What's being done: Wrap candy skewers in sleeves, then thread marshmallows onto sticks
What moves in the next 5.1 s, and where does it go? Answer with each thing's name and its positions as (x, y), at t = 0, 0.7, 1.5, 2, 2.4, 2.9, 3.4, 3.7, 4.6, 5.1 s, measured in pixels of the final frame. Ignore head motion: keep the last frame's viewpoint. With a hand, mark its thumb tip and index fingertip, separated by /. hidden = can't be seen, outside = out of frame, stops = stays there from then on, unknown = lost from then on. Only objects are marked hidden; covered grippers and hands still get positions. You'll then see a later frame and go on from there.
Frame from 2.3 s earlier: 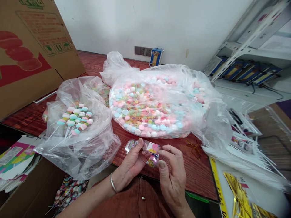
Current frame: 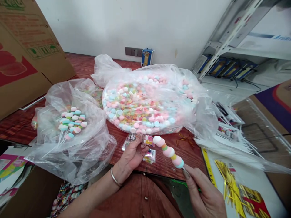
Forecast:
pastel marshmallow candy skewer: (169, 153) (171, 156) (169, 158) (162, 163) (161, 164) (161, 152) (165, 157) (162, 163) (155, 156) (155, 155)
clear printed candy sleeve: (142, 139) (145, 140) (139, 146) (151, 157) (150, 155) (144, 143) (140, 139) (137, 139) (139, 131) (140, 130)
left hand: (142, 135)/(140, 136) (144, 136)/(141, 139) (136, 137)/(135, 140) (157, 160)/(158, 163) (156, 157)/(158, 159) (144, 139)/(143, 141) (137, 132)/(137, 133) (140, 133)/(138, 137) (145, 126)/(145, 131) (147, 126)/(147, 132)
right hand: (184, 176)/(179, 164) (189, 180)/(183, 169) (185, 178)/(179, 170) (177, 180)/(170, 170) (173, 179)/(166, 170) (171, 171)/(165, 166) (179, 179)/(172, 170) (183, 182)/(176, 172) (167, 178)/(163, 177) (169, 174)/(166, 180)

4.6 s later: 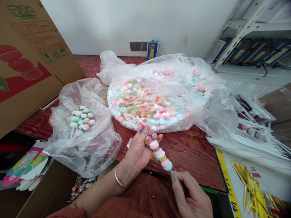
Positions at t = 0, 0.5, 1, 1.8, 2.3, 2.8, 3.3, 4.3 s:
pastel marshmallow candy skewer: (160, 155) (161, 154) (159, 153) (159, 147) (148, 148) (143, 145) (139, 141) (140, 137)
clear printed candy sleeve: (142, 129) (143, 128) (146, 128) (144, 129) (131, 132) (126, 132) (126, 125) (123, 121)
left hand: (149, 124)/(149, 129) (151, 124)/(151, 130) (151, 124)/(155, 130) (154, 128)/(158, 137) (142, 131)/(146, 137) (140, 133)/(146, 137) (122, 121)/(129, 124) (129, 121)/(134, 125)
right hand: (173, 179)/(169, 178) (175, 176)/(172, 182) (172, 173)/(169, 178) (168, 166)/(164, 166) (157, 165)/(154, 169) (150, 159)/(148, 167) (147, 156)/(145, 161) (147, 155)/(146, 159)

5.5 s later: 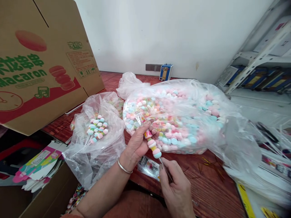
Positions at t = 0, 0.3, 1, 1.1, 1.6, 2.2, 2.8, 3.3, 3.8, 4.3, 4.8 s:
pastel marshmallow candy skewer: (152, 144) (156, 146) (157, 145) (158, 146) (157, 147) (158, 147) (162, 145) stops
clear printed candy sleeve: (143, 126) (145, 128) (149, 127) (152, 127) (145, 131) (148, 131) (155, 129) (153, 132) (154, 133) stops
left hand: (150, 122)/(150, 122) (151, 124)/(155, 125) (160, 132)/(163, 135) (161, 133)/(164, 134) (155, 125)/(158, 127) (153, 124)/(161, 129) (157, 127)/(163, 131) (155, 129)/(160, 133) (156, 130)/(161, 135) (160, 131)/(159, 125) (158, 132)/(162, 135)
right hand: (163, 166)/(160, 161) (166, 165)/(163, 170) (163, 163)/(161, 171) (164, 162)/(161, 170) (167, 168)/(164, 163) (166, 167)/(164, 170) (169, 163)/(165, 170) (169, 166)/(167, 169) (170, 166)/(165, 167) (172, 166)/(166, 169) (170, 166)/(167, 158)

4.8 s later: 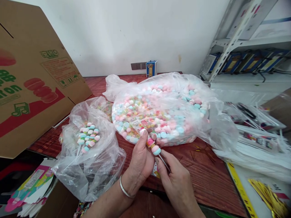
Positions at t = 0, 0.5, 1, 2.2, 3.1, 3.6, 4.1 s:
pastel marshmallow candy skewer: (151, 142) (149, 137) (149, 142) (154, 145) (152, 142) (156, 137) (152, 146)
clear printed candy sleeve: (143, 132) (142, 129) (142, 131) (147, 133) (147, 133) (151, 132) (149, 141)
left hand: (145, 129)/(149, 132) (145, 128)/(150, 128) (144, 126)/(146, 129) (150, 127)/(151, 132) (145, 127)/(151, 131) (151, 128)/(156, 130) (143, 124)/(149, 128)
right hand: (161, 160)/(158, 153) (162, 161)/(158, 166) (163, 166)/(159, 161) (163, 165)/(161, 168) (166, 166)/(162, 164) (169, 157)/(165, 161) (168, 163)/(165, 174)

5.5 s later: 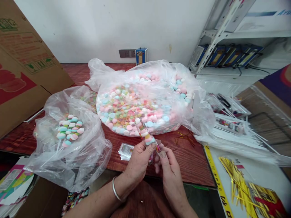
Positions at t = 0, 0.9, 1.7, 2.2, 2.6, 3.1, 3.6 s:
pastel marshmallow candy skewer: (145, 133) (158, 137) (148, 143) (161, 142) (162, 139) (162, 136) (157, 135)
clear printed candy sleeve: (145, 133) (158, 137) (149, 143) (162, 142) (162, 139) (162, 135) (157, 135)
left hand: (157, 143)/(160, 140) (159, 146)/(166, 146) (142, 149)/(143, 154) (146, 148)/(151, 147) (150, 146)/(152, 146) (151, 149)/(155, 144) (155, 150)/(158, 136)
right hand: (160, 152)/(156, 149) (160, 153)/(158, 157) (174, 150)/(171, 152) (155, 153)/(153, 158) (154, 149)/(153, 153) (155, 148)/(154, 154) (155, 151)/(153, 155)

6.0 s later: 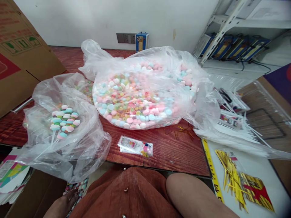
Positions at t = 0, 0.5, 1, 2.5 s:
clear printed candy sleeve: (135, 146) (135, 146) (139, 147) (139, 139)

